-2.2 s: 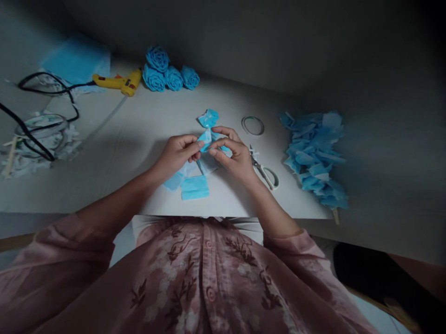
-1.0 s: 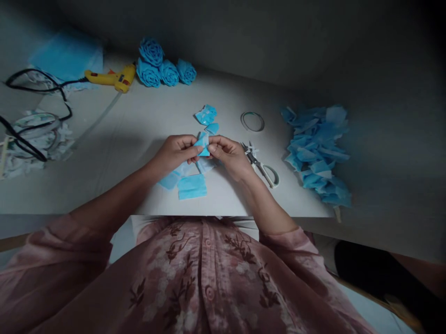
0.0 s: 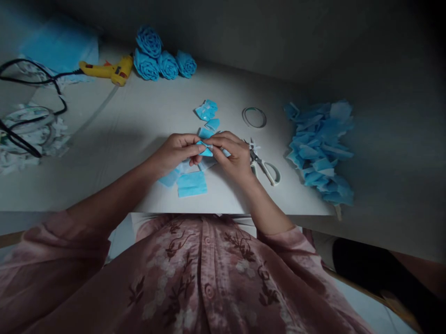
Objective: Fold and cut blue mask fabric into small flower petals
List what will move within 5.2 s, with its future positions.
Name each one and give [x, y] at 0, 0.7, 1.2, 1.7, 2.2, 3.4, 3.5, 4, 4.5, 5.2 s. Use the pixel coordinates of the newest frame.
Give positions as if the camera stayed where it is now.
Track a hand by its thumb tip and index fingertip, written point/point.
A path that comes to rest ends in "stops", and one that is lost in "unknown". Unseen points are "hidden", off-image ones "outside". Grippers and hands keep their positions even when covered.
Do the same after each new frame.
left hand: [208, 151]/[199, 155] [206, 146]/[198, 150] [206, 144]/[199, 152] [205, 151]/[200, 154] [203, 147]/[199, 147] [206, 150]/[202, 150] [205, 150]/[204, 148] [203, 143]/[202, 146] [203, 149]/[200, 148] [201, 144]/[198, 146]
right hand: [209, 145]/[199, 145] [215, 135]/[205, 128] [209, 141]/[205, 132] [208, 142]/[204, 131] [210, 140]/[205, 131] [205, 143]/[211, 148] [206, 141]/[212, 147] [208, 140]/[213, 146] [207, 140]/[210, 147] [266, 147]/[260, 148]

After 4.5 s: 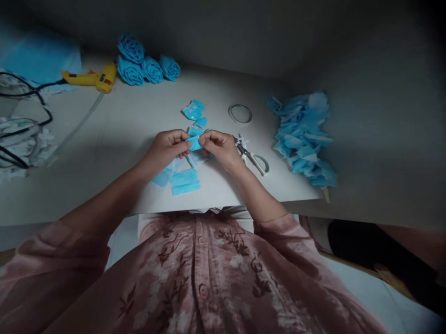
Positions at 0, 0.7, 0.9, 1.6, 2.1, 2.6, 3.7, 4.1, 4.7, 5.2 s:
folded blue fabric petal: [195, 143] [192, 138] [193, 138] [194, 140] [196, 144] [199, 152] [194, 146] [198, 153] [196, 139] [200, 144]
small white tape piece: hidden hidden hidden [241, 140] [249, 140] [201, 146] [197, 141] [202, 149] [196, 146] [199, 151]
left hand: [194, 146]/[190, 146] [191, 141]/[188, 144] [191, 142]/[188, 144] [191, 143]/[189, 146] [195, 147]/[190, 149] [198, 156]/[193, 155] [198, 150]/[193, 149] [200, 157]/[194, 156] [196, 146]/[190, 145] [199, 145]/[195, 149]
right hand: [196, 137]/[200, 144] [255, 141]/[250, 143] [251, 139]/[248, 142] [244, 145]/[241, 145] [253, 138]/[250, 142] [209, 153]/[201, 151] [206, 156]/[193, 150] [199, 152]/[193, 130] [200, 142]/[197, 125] [203, 145]/[202, 129]

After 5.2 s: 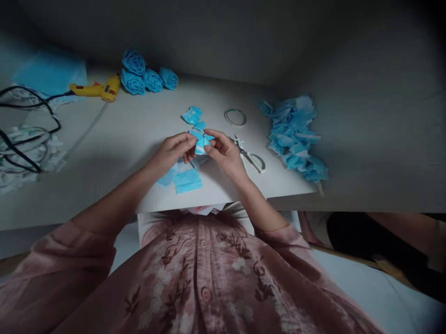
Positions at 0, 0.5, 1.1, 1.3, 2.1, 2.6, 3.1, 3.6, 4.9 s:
folded blue fabric petal: [201, 145] [193, 142] [196, 139] [196, 138] [192, 134] stops
small white tape piece: hidden hidden [241, 141] [239, 141] [250, 128] [252, 120] [206, 137] [197, 137] [195, 135]
left hand: [200, 145]/[196, 150] [194, 144]/[190, 144] [195, 146]/[192, 147] [194, 145]/[191, 147] [190, 137]/[188, 139] [191, 133]/[188, 141] [193, 137]/[190, 142] [193, 137]/[190, 142] [195, 140]/[190, 142]
right hand: [204, 145]/[201, 131] [241, 134]/[237, 128] [247, 140]/[243, 144] [243, 140]/[242, 143] [257, 127]/[249, 131] [255, 129]/[252, 123] [206, 134]/[211, 138] [194, 133]/[202, 138] [204, 130]/[202, 122]

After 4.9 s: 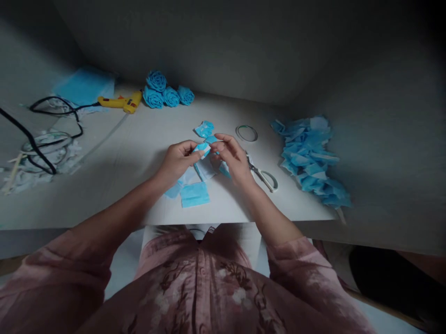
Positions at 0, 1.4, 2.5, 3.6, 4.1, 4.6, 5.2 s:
folded blue fabric petal: [203, 149] [210, 141] [209, 152] [207, 150] [210, 144] [210, 145] [212, 148]
small white tape piece: [206, 148] [214, 142] [210, 149] [207, 147] [211, 141] [212, 143] [215, 145]
right hand: [216, 143]/[214, 136] [214, 148]/[211, 131] [206, 156]/[210, 127] [209, 153]/[207, 135] [211, 149]/[212, 128] [210, 151]/[210, 132] [213, 149]/[215, 126]

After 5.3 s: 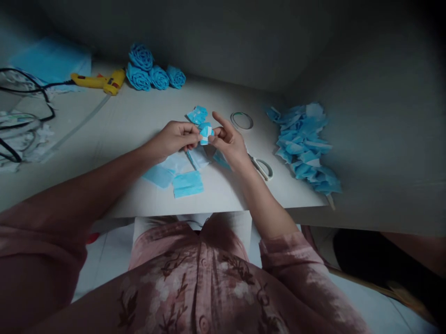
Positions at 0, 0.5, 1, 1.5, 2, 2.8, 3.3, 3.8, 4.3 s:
folded blue fabric petal: [206, 135] [199, 146] [202, 145] [202, 142] [205, 133] [206, 132] [187, 113] [181, 128] [181, 128]
small white tape piece: [208, 132] [203, 143] [203, 142] [204, 139] [209, 130] [209, 130] [191, 110] [181, 125] [181, 125]
left hand: [205, 138]/[197, 143] [201, 141]/[198, 142] [204, 136]/[198, 141] [203, 142]/[199, 140] [205, 140]/[197, 142] [201, 133]/[199, 140] [182, 112]/[180, 116] [168, 117]/[170, 121] [171, 118]/[172, 123]
right hand: [203, 136]/[209, 111] [196, 146]/[196, 122] [202, 142]/[197, 124] [205, 136]/[202, 120] [206, 131]/[205, 114] [207, 131]/[207, 114] [229, 117]/[228, 108] [235, 117]/[234, 108] [220, 136]/[211, 131]

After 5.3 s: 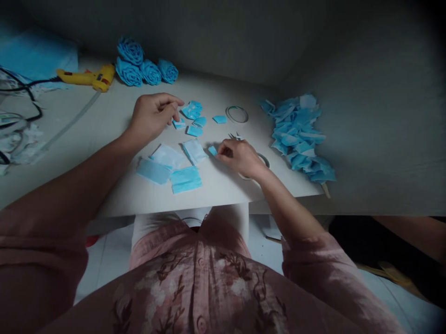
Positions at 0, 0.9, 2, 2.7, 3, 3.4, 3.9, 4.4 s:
blue and white mask fabric rectangle: [215, 151] [188, 111] [198, 111] [193, 111] [194, 112] [197, 114] [199, 116] [196, 112]
left hand: [179, 104]/[185, 108] [192, 120]/[195, 112] [196, 117]/[202, 111] [199, 124]/[197, 117] [199, 125]/[197, 112] [199, 127]/[198, 108] [198, 130]/[199, 106] [199, 124]/[195, 134]
right hand: [218, 155]/[219, 156] [199, 124]/[191, 117] [208, 124]/[208, 124] [205, 125]/[207, 124] [199, 135]/[208, 96] [206, 126]/[208, 100] [202, 134]/[198, 115] [204, 130]/[202, 106]

